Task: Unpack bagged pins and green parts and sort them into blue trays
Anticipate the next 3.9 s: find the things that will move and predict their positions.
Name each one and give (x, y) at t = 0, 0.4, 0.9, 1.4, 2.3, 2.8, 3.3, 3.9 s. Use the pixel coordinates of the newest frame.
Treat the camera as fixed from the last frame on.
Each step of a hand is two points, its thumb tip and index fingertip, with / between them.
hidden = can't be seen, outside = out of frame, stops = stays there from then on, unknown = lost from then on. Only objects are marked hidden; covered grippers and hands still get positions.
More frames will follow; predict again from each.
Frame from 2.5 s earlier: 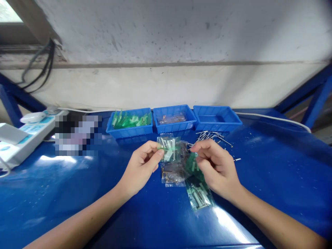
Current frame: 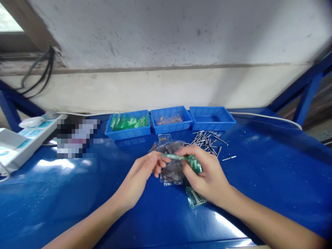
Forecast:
green bag of metal pins: (174, 157) (165, 149) (170, 159) (171, 162) (166, 175) (174, 161) (170, 155) (172, 163)
left hand: (159, 156)/(169, 164) (159, 158)/(162, 155) (160, 158)/(163, 158) (160, 161)/(163, 156) (140, 140)/(139, 145) (165, 167)/(169, 160) (155, 163)/(165, 159) (160, 157)/(164, 159)
right hand: (185, 163)/(177, 158) (179, 164)/(170, 154) (175, 159)/(175, 149) (175, 161)/(176, 157) (172, 173)/(168, 169) (185, 164)/(176, 166) (174, 167)/(169, 163) (185, 162)/(166, 158)

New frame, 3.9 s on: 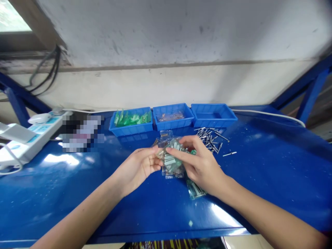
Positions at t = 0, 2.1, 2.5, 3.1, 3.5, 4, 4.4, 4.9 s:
bright green bag of parts: (198, 159) (198, 159) (198, 159) (195, 144) (182, 141) (176, 141) (174, 139) (164, 154)
left hand: (162, 151)/(166, 153) (123, 123)/(121, 124) (177, 153)/(184, 148) (183, 144)/(183, 146) (167, 150)/(173, 146) (161, 141)/(169, 147) (164, 149)/(166, 152) (166, 159)/(169, 163)
right hand: (186, 157)/(167, 152) (214, 217)/(208, 216) unknown

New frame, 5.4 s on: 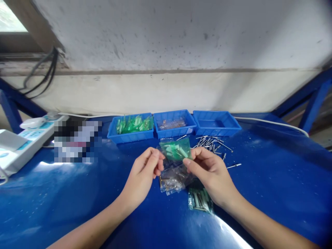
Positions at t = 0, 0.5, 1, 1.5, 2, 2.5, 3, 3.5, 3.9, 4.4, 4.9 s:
bright green bag of parts: (175, 150) (171, 153) (179, 157) (170, 155) (176, 158) (107, 122) (123, 126) (125, 124) hidden hidden hidden
small clear plastic bag: hidden hidden hidden hidden hidden hidden hidden hidden (184, 155) (177, 156) (177, 159)
left hand: (159, 152)/(162, 162) (165, 157)/(165, 163) (174, 176)/(180, 168) (164, 160)/(166, 158) (160, 153)/(173, 166) (108, 126)/(106, 129) (122, 123)/(115, 129) (122, 121)/(119, 123) (153, 145)/(151, 140) (156, 159)/(158, 163) (167, 171)/(173, 171)
right hand: (185, 160)/(194, 165) (186, 168)/(180, 161) (185, 159)/(181, 166) (183, 176)/(175, 165) (187, 165)/(174, 156) (181, 187)/(162, 173) (185, 185)/(167, 176) (197, 175)/(179, 172) (194, 157)/(184, 156) (183, 164)/(178, 162) (185, 163)/(182, 166)

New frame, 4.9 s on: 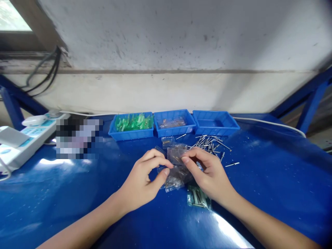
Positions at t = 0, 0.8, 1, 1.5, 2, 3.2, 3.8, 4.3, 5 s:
small clear plastic bag: (177, 155) (173, 167) (173, 168) (171, 172) (173, 174) (168, 165) hidden hidden hidden
thin metal pin: hidden hidden hidden hidden hidden hidden hidden (203, 143) (176, 165)
left hand: (167, 167)/(173, 167) (168, 169)/(171, 165) (167, 167)/(169, 170) (167, 172)/(169, 174) (164, 176)/(171, 179) (164, 159)/(164, 176) (165, 119)/(156, 99) (168, 159)/(170, 148) (168, 159)/(167, 169)
right hand: (184, 159)/(181, 162) (179, 165)/(177, 169) (178, 167)/(173, 169) (178, 175)/(175, 174) (179, 177)/(177, 178) (179, 172)/(167, 168) (208, 141)/(203, 137) (205, 145)/(204, 148) (181, 170)/(179, 173)

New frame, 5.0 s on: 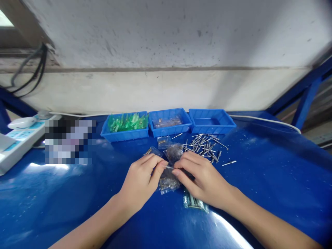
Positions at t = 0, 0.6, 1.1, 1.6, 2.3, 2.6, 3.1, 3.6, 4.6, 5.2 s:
blue tray of green bags: (126, 126) (126, 126) (123, 130) (121, 134) stops
blue tray of clear bags: (169, 122) (169, 122) (168, 128) (169, 133) stops
nearly empty blue tray: (211, 121) (211, 121) (212, 124) (216, 130) stops
thin metal pin: hidden hidden hidden hidden hidden (190, 155) (181, 157) (178, 160) (175, 171) (184, 153)
left hand: (162, 161)/(162, 172) (155, 139)/(152, 125) (152, 139)/(153, 133) (150, 145)/(153, 138) (151, 144)/(153, 134) (168, 163)/(172, 156) (175, 169)/(177, 156) (152, 148)/(143, 136) unknown
right hand: (176, 172)/(174, 175) (198, 124)/(201, 114) (188, 135)/(186, 130) (188, 142)/(187, 136) (193, 151)/(189, 150) (196, 155)/(195, 158) (192, 162)/(188, 160) (189, 161)/(186, 161) (184, 170)/(181, 173) (194, 152)/(192, 158)

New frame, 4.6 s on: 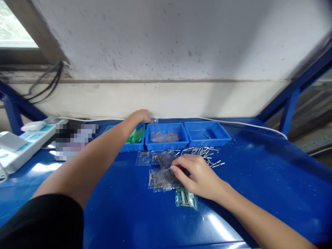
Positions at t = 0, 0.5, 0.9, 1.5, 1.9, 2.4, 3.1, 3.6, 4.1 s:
green bag of long metal pins: (186, 198) (186, 198) (186, 198) (186, 198) (186, 198) (186, 198) (186, 198) (187, 189) (170, 160)
thin metal pin: (167, 169) (176, 154) (166, 162) (166, 167) (166, 171) (166, 172) hidden hidden hidden
right hand: (174, 168)/(173, 171) (183, 152)/(182, 158) (171, 163)/(170, 167) (173, 164)/(172, 168) (169, 171)/(173, 177) (168, 174)/(174, 182) (211, 131)/(227, 116) (186, 149)/(185, 142) (175, 159)/(175, 180)

